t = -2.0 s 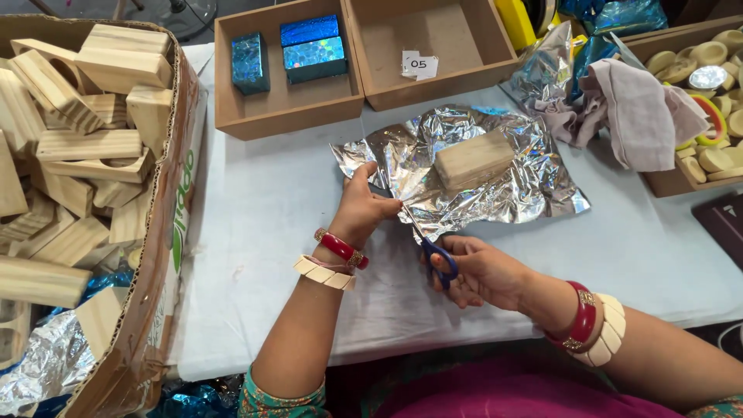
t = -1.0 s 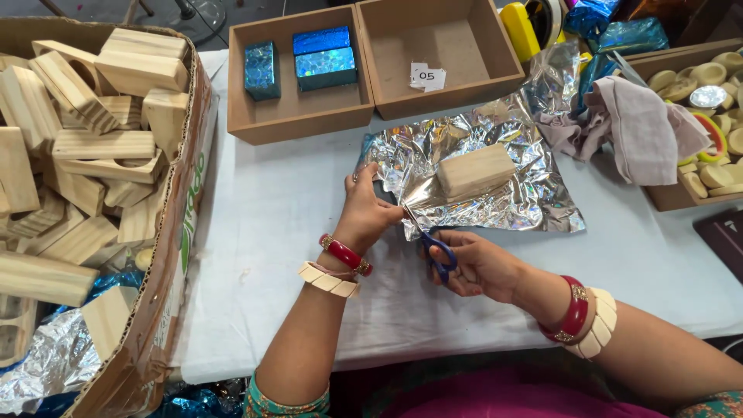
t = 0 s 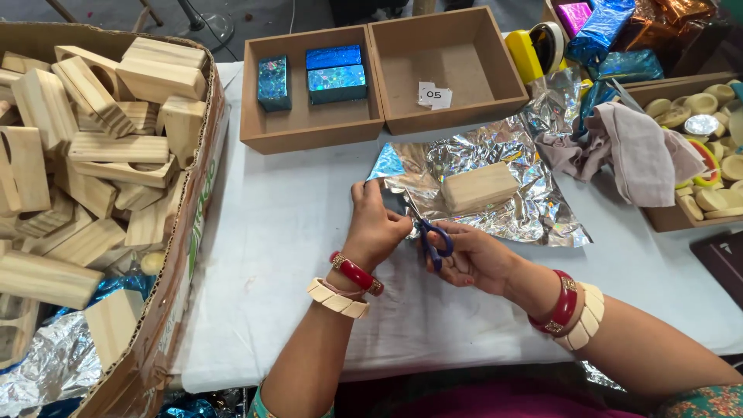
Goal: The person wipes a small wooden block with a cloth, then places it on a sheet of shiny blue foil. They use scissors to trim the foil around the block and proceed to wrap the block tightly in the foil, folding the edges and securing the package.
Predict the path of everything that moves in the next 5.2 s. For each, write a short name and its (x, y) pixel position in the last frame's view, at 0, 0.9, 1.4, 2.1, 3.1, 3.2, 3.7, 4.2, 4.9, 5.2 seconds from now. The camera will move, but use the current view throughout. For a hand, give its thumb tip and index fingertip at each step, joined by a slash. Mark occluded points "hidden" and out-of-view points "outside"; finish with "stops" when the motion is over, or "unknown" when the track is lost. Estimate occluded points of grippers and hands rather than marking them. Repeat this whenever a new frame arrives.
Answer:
blue-handled scissors: (427, 232) (413, 236) (414, 231) (407, 221) (403, 203) (402, 202) (404, 194) (403, 190) (406, 183) (406, 184)
blue and silver foil sheet: (482, 186) (469, 183) (468, 183) (463, 185) (471, 178) (474, 178) (475, 171) (477, 171) (482, 170) (476, 176)
left hand: (407, 216)/(387, 187) (395, 195)/(371, 172) (392, 195)/(370, 173) (392, 197)/(370, 174) (395, 197)/(376, 184) (395, 196)/(378, 185) (402, 200)/(388, 181) (403, 203)/(389, 183) (402, 204)/(387, 181) (391, 195)/(380, 178)
right hand: (435, 234)/(431, 242) (422, 236)/(419, 242) (420, 230)/(420, 237) (413, 222)/(412, 231) (409, 204)/(409, 210) (409, 202)/(408, 209) (411, 193)/(409, 200) (411, 188)/(411, 194) (416, 183)/(412, 188) (417, 181)/(407, 186)

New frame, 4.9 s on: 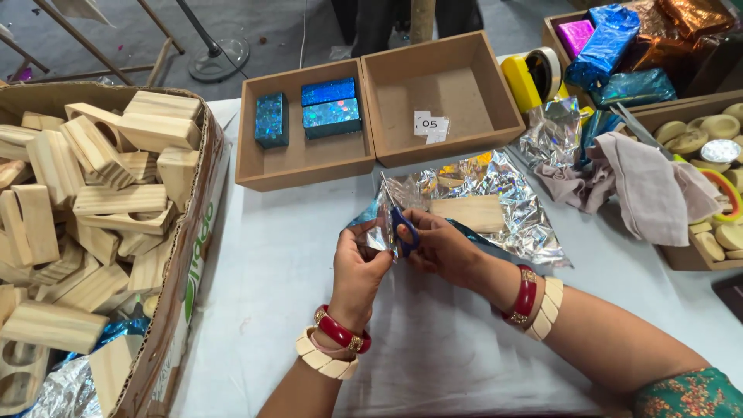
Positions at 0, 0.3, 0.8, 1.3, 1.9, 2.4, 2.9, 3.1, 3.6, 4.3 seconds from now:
blue-handled scissors: (397, 221) (396, 221) (397, 277) (398, 337) stops
blue and silver foil sheet: (474, 207) (467, 214) (467, 214) (467, 214) (446, 236) (439, 224) (434, 224) (437, 221) (448, 223) (459, 223)
small wooden block: (467, 215) (467, 215) (467, 215) (467, 215) (467, 215) (443, 210) (441, 223) (437, 222) (443, 228) (443, 228)
small foil offcut: (371, 223) (359, 224) (321, 222) (263, 218) (268, 331) (268, 331) (268, 331) (268, 331) hidden hidden
left hand: (389, 247)/(375, 222) (376, 239)/(366, 221) (322, 208)/(323, 214) (283, 211)/(250, 197) (398, 239)/(380, 214) (425, 282)/(408, 252) (422, 286)/(394, 227) (421, 285)/(397, 232) (377, 226)/(352, 228) (385, 218)/(359, 208)
right hand: (402, 226)/(400, 229) (403, 224)/(394, 226) (403, 312)/(382, 269) (427, 342)/(421, 324) (488, 298)/(472, 274) (457, 237)/(441, 190) (447, 238)/(454, 194) (438, 244)/(442, 192) (496, 190)/(517, 179) (492, 203)/(496, 151)

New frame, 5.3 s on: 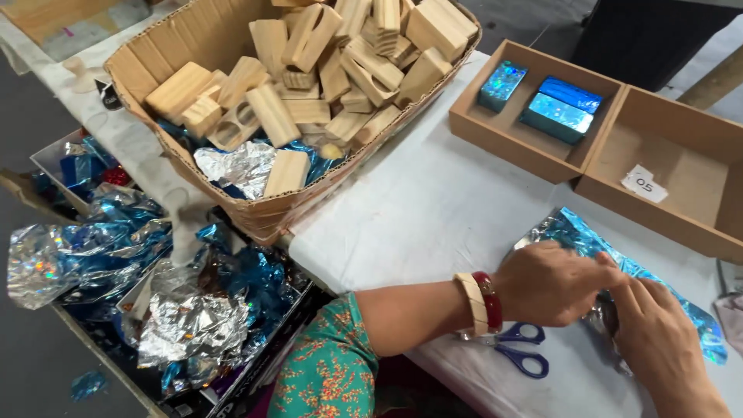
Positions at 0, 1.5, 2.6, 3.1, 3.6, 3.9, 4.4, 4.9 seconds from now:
blue and silver foil sheet: (621, 279) (604, 283) (591, 290) (603, 296) (604, 289) (599, 289) (608, 293) (609, 279)
left hand: (580, 290)/(615, 262) (580, 263)/(590, 259) (567, 292)/(614, 254) (572, 291)/(603, 250) (568, 285)/(605, 248) (570, 285)/(599, 247) (582, 286)/(596, 251) (570, 280)/(596, 236)
right hand: (620, 311)/(608, 262) (632, 303)/(632, 293) (656, 296)/(685, 262) (666, 303)/(695, 276) (622, 306)/(657, 264) (616, 307)/(637, 269) (626, 311)/(649, 273) (588, 316)/(591, 283)

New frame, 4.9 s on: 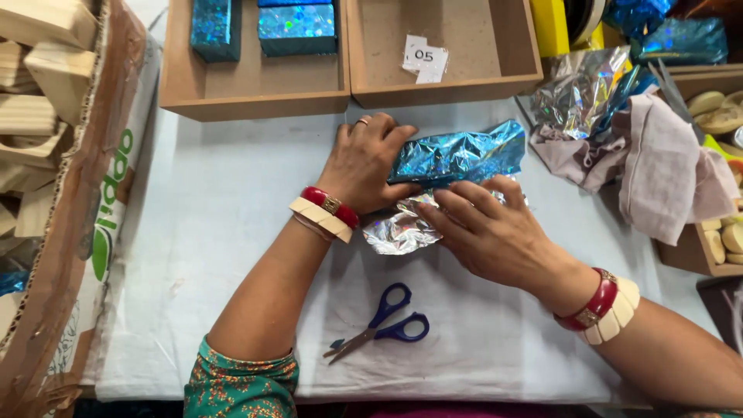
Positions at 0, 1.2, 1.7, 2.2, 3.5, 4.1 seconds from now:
blue and silver foil sheet: (441, 180) (427, 182) (429, 181) (429, 182) (427, 177) (423, 174)
left hand: (417, 192)/(413, 131) (422, 178)/(426, 152) (428, 176)/(424, 172) (432, 178)/(434, 174) (415, 194)/(404, 189) (428, 176)/(416, 131)
right hand: (441, 234)/(422, 206) (459, 202)/(461, 184) (467, 198)/(464, 181) (464, 188)/(454, 167) (466, 181)/(454, 173) (467, 185)/(451, 177)

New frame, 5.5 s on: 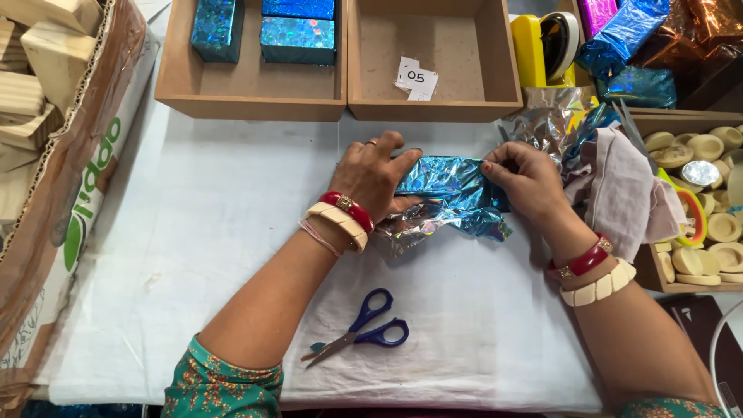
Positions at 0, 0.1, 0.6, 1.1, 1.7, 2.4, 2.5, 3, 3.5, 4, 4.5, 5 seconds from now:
blue and silver foil sheet: (439, 195) (439, 196) (429, 196) (441, 184) (452, 218) (457, 163) (470, 172) (436, 214) (430, 207) (429, 209) (427, 205) (427, 213)
small wooden block: hidden hidden hidden hidden hidden hidden hidden (419, 173) (423, 181) (435, 183) (428, 184) hidden
left hand: (418, 206)/(416, 153) (418, 206)/(417, 154) (415, 202)/(413, 145) (380, 181)/(378, 149) (449, 233)/(477, 158) (430, 197)/(423, 149) (432, 201)/(422, 158) (402, 192)/(403, 132) (412, 195)/(416, 153) (423, 193)/(424, 177) (420, 188)/(415, 170) (428, 186)/(419, 186)
right hand: (485, 167)/(486, 167) (489, 166)/(488, 165) (444, 206)/(446, 151) (475, 202)/(483, 155) (467, 228)/(477, 175) (480, 258)/(499, 205) (464, 250)/(470, 204) (456, 279)/(464, 280) (452, 284)/(459, 280) (471, 207)/(471, 191) (461, 217)/(456, 190) (463, 200)/(456, 174)

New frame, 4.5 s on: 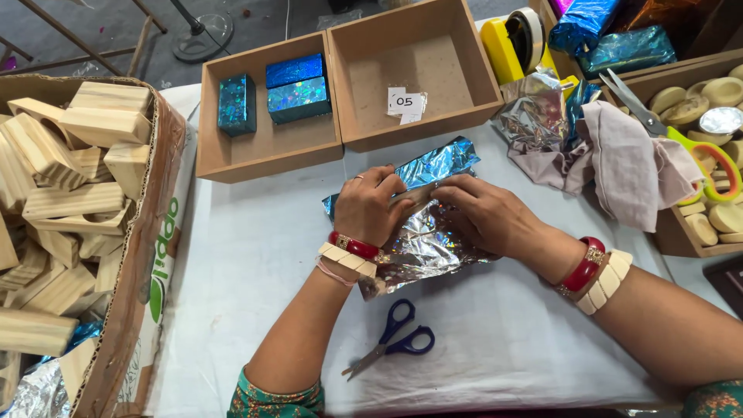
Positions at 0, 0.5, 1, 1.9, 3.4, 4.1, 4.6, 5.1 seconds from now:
blue and silver foil sheet: (416, 216) (415, 224) (412, 220) (404, 220) (401, 212) (416, 213) (430, 212) (418, 197)
left hand: (409, 203)/(398, 188) (412, 200)/(403, 201) (407, 207)/(406, 199) (380, 220)/(377, 220) (409, 214)/(390, 172) (409, 223)/(393, 179) (407, 217)/(389, 177) (398, 211)/(381, 175)
right hand: (449, 220)/(437, 197) (445, 204)/(429, 183) (440, 200)/(430, 189) (444, 214)/(427, 202) (421, 206)/(416, 158) (435, 213)/(426, 169) (474, 173)/(460, 159) (425, 247)/(414, 236)

